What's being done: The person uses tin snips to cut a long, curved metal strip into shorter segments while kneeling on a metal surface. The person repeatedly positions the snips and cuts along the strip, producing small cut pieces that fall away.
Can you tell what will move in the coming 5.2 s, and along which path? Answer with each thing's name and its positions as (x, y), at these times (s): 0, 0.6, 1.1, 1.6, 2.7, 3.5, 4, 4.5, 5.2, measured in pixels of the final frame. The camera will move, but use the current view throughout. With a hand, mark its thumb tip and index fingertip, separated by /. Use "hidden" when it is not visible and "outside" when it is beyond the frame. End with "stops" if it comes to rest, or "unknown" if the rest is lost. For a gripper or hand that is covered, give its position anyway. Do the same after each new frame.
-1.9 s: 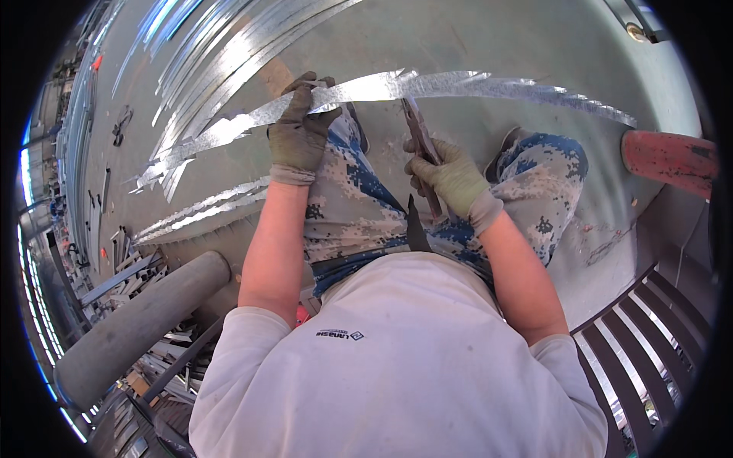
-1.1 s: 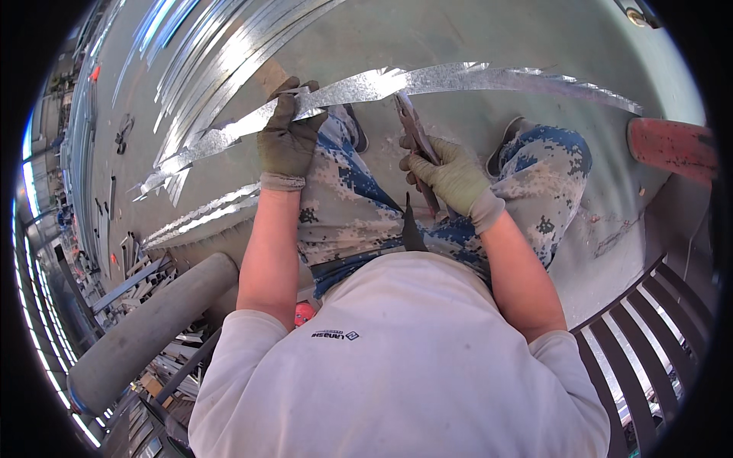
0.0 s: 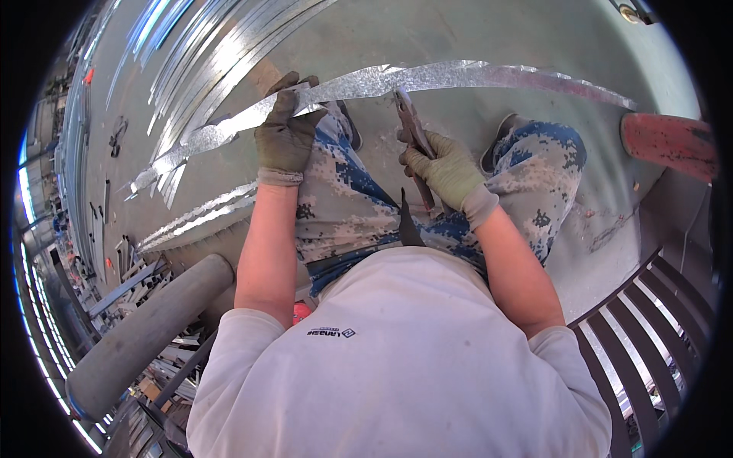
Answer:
red-handled pliers (snips): (417, 140) (417, 138) (417, 139) (390, 153) (395, 149) (401, 133) (400, 125) (407, 125) (407, 126)
left hand: (281, 93)/(294, 78) (277, 94)/(290, 79) (292, 114)/(306, 77) (336, 82)/(351, 77) (337, 80)/(351, 72) (347, 78)/(356, 70) (354, 75)/(362, 70) (359, 70)/(366, 69) (364, 70)/(368, 69)
right hand: (404, 152)/(401, 145) (406, 150)/(396, 150) (400, 152)/(393, 149) (375, 173)/(370, 164) (377, 165)/(378, 148) (392, 159)/(393, 142) (396, 155)/(411, 136) (397, 153)/(414, 132) (403, 155)/(420, 136)

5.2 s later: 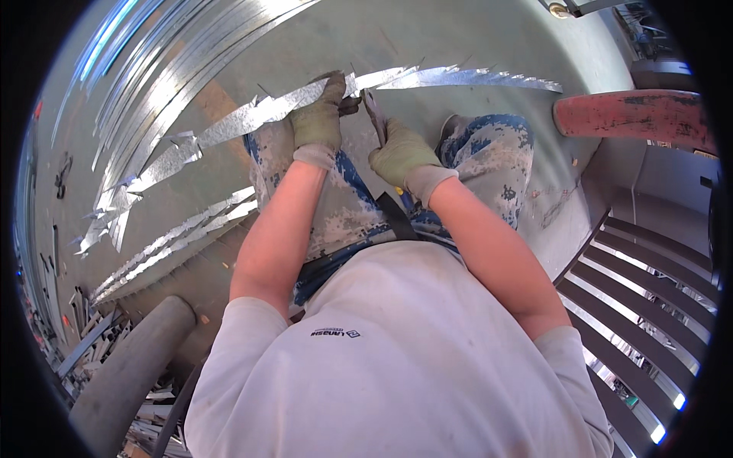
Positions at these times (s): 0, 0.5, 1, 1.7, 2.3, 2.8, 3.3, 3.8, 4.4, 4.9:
long barbed metal strip: (352, 85) (341, 84) (332, 89) (331, 90) (345, 86) (354, 88) (358, 88) (360, 88) (357, 89) (366, 84)
red-handled pliers (snips): (378, 125) (377, 121) (371, 149) (388, 151) (400, 140) (399, 137) (396, 133) (398, 133) (406, 135) (405, 133)
left hand: (340, 73)/(340, 73) (323, 78)/(330, 75) (316, 89)/(321, 79) (308, 91)/(314, 81) (298, 92)/(303, 82) (299, 95)/(302, 86) (297, 95)/(300, 87) (296, 97)/(299, 87) (295, 100)/(297, 88) (293, 105)/(313, 85)
right hand: (378, 151)/(389, 133) (392, 149)/(394, 128) (366, 166)/(354, 155) (380, 160)/(366, 147) (395, 172)/(381, 143) (399, 165)/(386, 142) (397, 160)/(390, 139) (396, 158)/(390, 139) (398, 148)/(388, 145) (397, 146)/(387, 143)

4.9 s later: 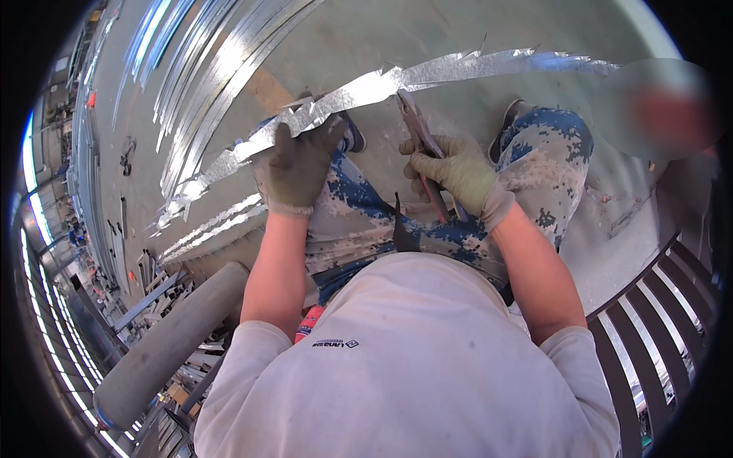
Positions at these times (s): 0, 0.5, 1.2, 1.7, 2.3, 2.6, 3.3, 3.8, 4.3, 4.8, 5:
long barbed metal strip: (369, 88) (389, 84) (391, 84) (393, 81) (396, 80) (396, 82) (398, 80) (401, 80) (400, 78) (402, 78) (406, 75)
red-handled pliers (snips): (423, 141) (421, 145) (419, 143) (422, 143) (429, 136) (427, 134) (429, 135) (430, 137) (429, 131) (424, 118) (423, 109)
left hand: (284, 127)/(311, 97) (375, 74)/(407, 75) (379, 77)/(410, 74) (379, 75)/(406, 72) (381, 81)/(401, 72) (384, 81)/(399, 73) (388, 75)/(403, 84) (386, 75)/(401, 82) (389, 72)/(397, 77) (389, 72)/(407, 80) (392, 74)/(406, 87)
right hand: (410, 158)/(404, 151) (409, 164)/(404, 161) (410, 158)/(396, 161) (412, 160)/(402, 155) (418, 155)/(417, 144) (414, 154)/(418, 136) (414, 154)/(410, 137) (412, 156)/(412, 134) (418, 156)/(415, 142) (428, 155)/(441, 134) (427, 147)/(442, 128)

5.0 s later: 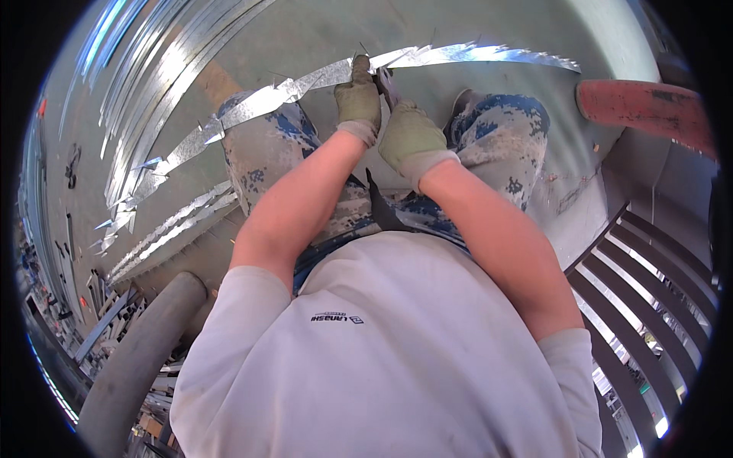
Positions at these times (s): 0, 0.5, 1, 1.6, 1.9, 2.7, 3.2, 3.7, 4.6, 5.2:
long barbed metal strip: (372, 63) (373, 59) (316, 77) (246, 112) (265, 97) (315, 78) stops
red-handled pliers (snips): (389, 94) (397, 94) (445, 113) (426, 73) (420, 71) (402, 129) (376, 134) (371, 125) stops
left hand: (359, 61)/(371, 74) (364, 53)/(370, 65) (301, 72)/(318, 71) (258, 106)/(274, 86) (284, 96)/(283, 76) (320, 63)/(335, 56) (323, 59)/(345, 55) (327, 60)/(347, 57) (326, 68)/(346, 61) (328, 71)/(346, 62)
right hand: (393, 129)/(406, 112) (406, 127)/(418, 107) (438, 114)/(428, 92) (424, 66)/(410, 44) (414, 68)/(399, 47) (390, 155)/(374, 124) (371, 180)/(366, 144) (373, 165)/(370, 128) (365, 160)/(360, 144) (370, 163)/(353, 144)

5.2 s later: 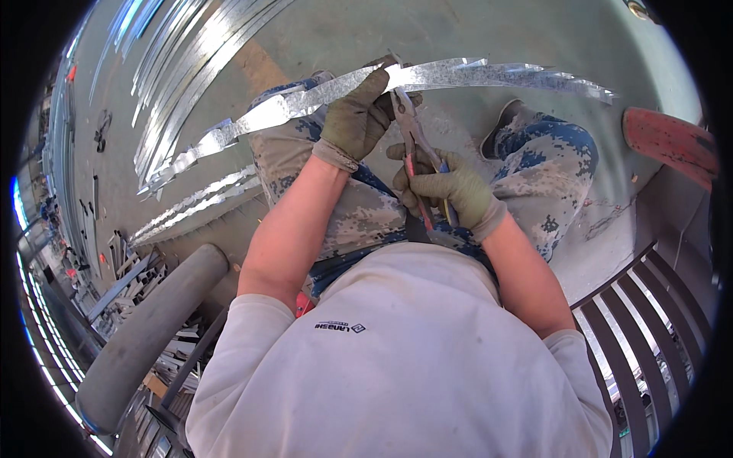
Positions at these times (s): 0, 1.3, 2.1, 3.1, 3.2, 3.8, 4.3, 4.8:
long barbed metal strip: (362, 80) (375, 70) stops
red-handled pliers (snips): (416, 142) (431, 142) (428, 137) (425, 135) (421, 135) (426, 133) (427, 127) (424, 117)
left hand: (377, 73)/(397, 64) (384, 71)/(393, 53) (388, 72)/(397, 56) (397, 57)/(420, 55) (397, 58)/(421, 55) (397, 59)/(420, 56) (398, 58)/(418, 54) (400, 65)/(418, 56)
right hand: (411, 181)/(396, 154) (420, 180)/(416, 146) (412, 173)/(414, 139) (408, 175)/(412, 135) (406, 176)/(411, 136) (411, 168)/(413, 139) (416, 164)/(415, 140) (426, 162)/(444, 135)

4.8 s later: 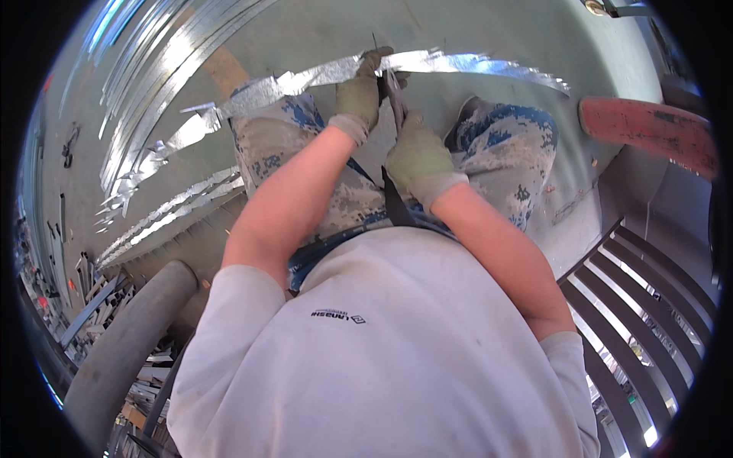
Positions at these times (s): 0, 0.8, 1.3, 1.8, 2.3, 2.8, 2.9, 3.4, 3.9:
long barbed metal strip: (349, 68) (346, 54) (346, 58) (337, 64) (305, 89) (275, 107) (277, 106) (294, 98) (326, 82)
red-handled pliers (snips): (396, 105) (391, 81) (395, 100) (400, 114) (473, 113) (457, 89) (459, 84) (460, 98) (444, 94)
left hand: (375, 58)/(391, 50) (371, 52)/(385, 43) (370, 45)/(383, 40) (361, 49)/(377, 46) (331, 68)/(356, 59) (282, 86)/(323, 64) (285, 92)/(321, 64) (351, 101)/(336, 67) (343, 61)/(353, 53)
right hand: (400, 146)/(415, 122) (399, 128)/(416, 104) (403, 135)/(410, 110) (415, 149)/(417, 131) (467, 121)/(456, 91) (456, 88)/(439, 62) (457, 84)/(441, 59) (459, 88)/(444, 65) (440, 97)/(426, 75)

